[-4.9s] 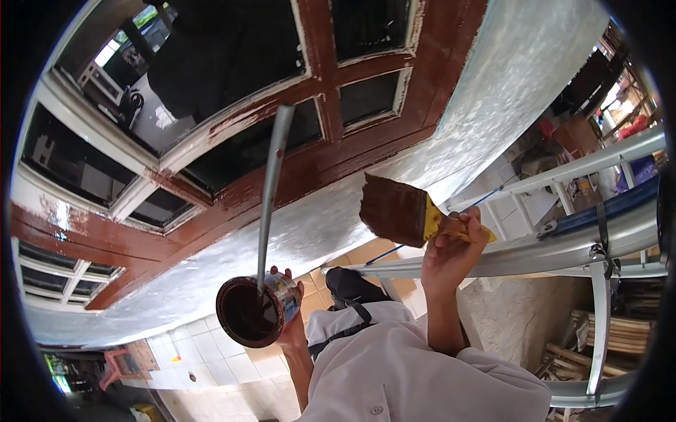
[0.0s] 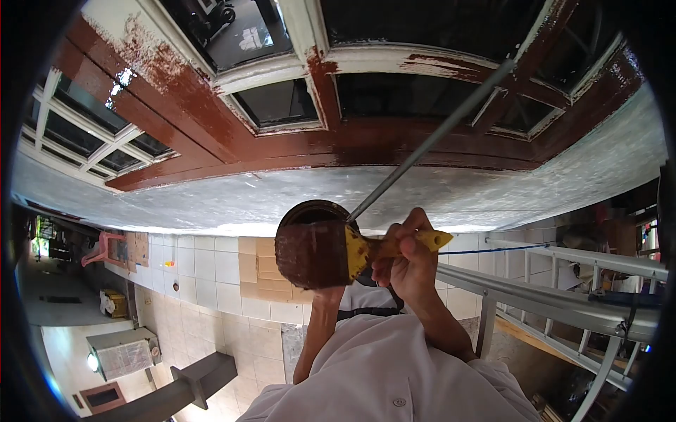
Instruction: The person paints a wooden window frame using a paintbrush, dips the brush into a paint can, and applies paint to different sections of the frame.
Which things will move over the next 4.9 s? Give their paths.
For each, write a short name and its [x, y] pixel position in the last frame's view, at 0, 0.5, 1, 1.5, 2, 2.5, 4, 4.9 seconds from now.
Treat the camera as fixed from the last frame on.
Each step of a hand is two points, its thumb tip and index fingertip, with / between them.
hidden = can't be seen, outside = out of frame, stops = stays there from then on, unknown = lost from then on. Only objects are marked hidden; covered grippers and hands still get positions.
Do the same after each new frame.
yellow-handled paintbrush: [354, 252] [522, 231] [538, 203] [532, 198] [517, 190] [526, 185] [534, 191] [522, 194]
paint can with metal stirring rod: [316, 224] [303, 250] [294, 254] stops
left hand: [303, 250]/[322, 221] [295, 254]/[308, 221] [289, 257]/[298, 222] [286, 260]/[302, 222] stops
right hand: [412, 237]/[405, 232] [534, 285]/[547, 261] [523, 240]/[540, 230] [513, 230]/[529, 219] [507, 227]/[517, 216] [514, 222]/[524, 211] [527, 222]/[537, 213] [512, 227]/[524, 217]

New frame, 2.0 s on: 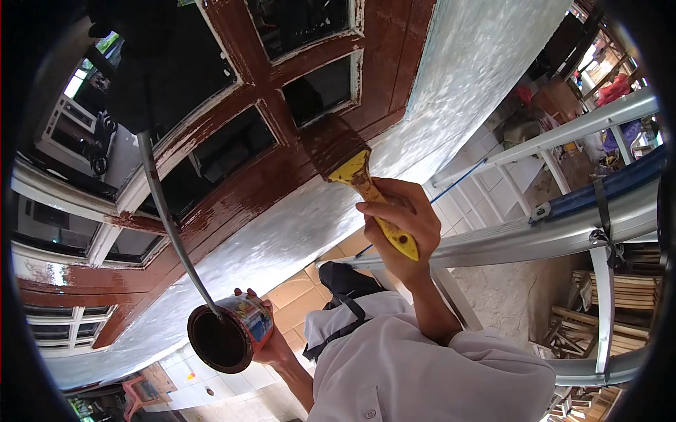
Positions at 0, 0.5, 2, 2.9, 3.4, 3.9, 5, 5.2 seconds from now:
yellow-handled paintbrush: [356, 174] [361, 164] [375, 162] [360, 177] [358, 172] [361, 170] [359, 170] [347, 171]
right hand: [372, 216]/[368, 204] [375, 208]/[371, 195] [392, 196]/[390, 184] [374, 216]/[373, 202] [356, 213]/[355, 201] [348, 215]/[345, 203] [340, 216]/[332, 216] [330, 219]/[321, 220]

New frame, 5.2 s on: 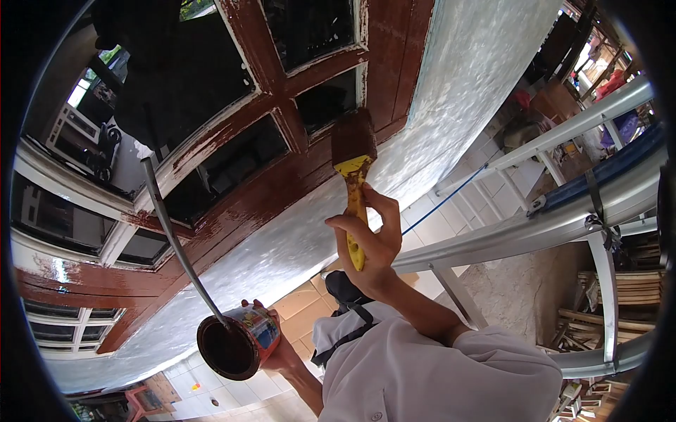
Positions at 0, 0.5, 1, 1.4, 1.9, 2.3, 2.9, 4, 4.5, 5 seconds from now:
yellow-handled paintbrush: [355, 175] [378, 181] [343, 186] [365, 171] [346, 190] [346, 185] [345, 188] [360, 197] [393, 179] [400, 164]
right hand: [340, 221]/[332, 220] [359, 225]/[357, 225] [339, 234]/[337, 234] [351, 217]/[353, 213] [350, 235]/[352, 237] [340, 231]/[341, 230] [344, 237]/[341, 238] [366, 248]/[367, 242] [422, 225]/[425, 184] [407, 205]/[415, 188]

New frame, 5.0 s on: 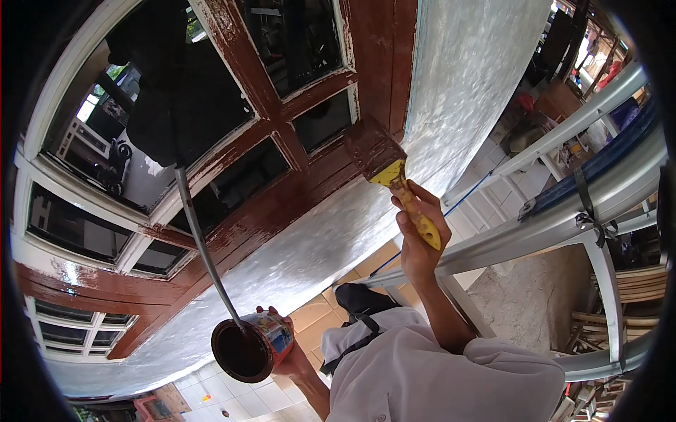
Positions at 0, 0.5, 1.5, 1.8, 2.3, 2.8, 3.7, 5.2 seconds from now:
yellow-handled paintbrush: [393, 177] [375, 182] [360, 191] [375, 184] [375, 183] [374, 174] [373, 179] [389, 174]
right hand: [401, 216]/[408, 200] [368, 220]/[366, 221] [358, 229]/[361, 231] [373, 221]/[377, 221] [385, 210]/[394, 204] [385, 203]/[395, 191] [387, 202]/[395, 191] [395, 205]/[403, 194]

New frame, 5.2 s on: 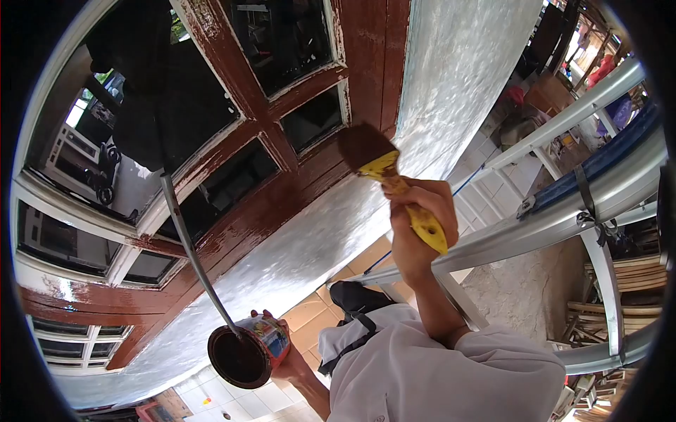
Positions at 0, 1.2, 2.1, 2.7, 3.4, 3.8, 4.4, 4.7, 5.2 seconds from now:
yellow-handled paintbrush: [383, 173] [349, 189] [350, 184] [366, 173] [364, 175] [376, 173] [370, 171] [374, 172] [369, 175]
right hand: [390, 206]/[399, 194] [361, 223]/[361, 213] [352, 223]/[356, 213] [371, 208]/[373, 200] [365, 204]/[373, 190] [383, 203]/[390, 186] [364, 202]/[374, 188] [372, 204]/[374, 193] [370, 211]/[372, 200]

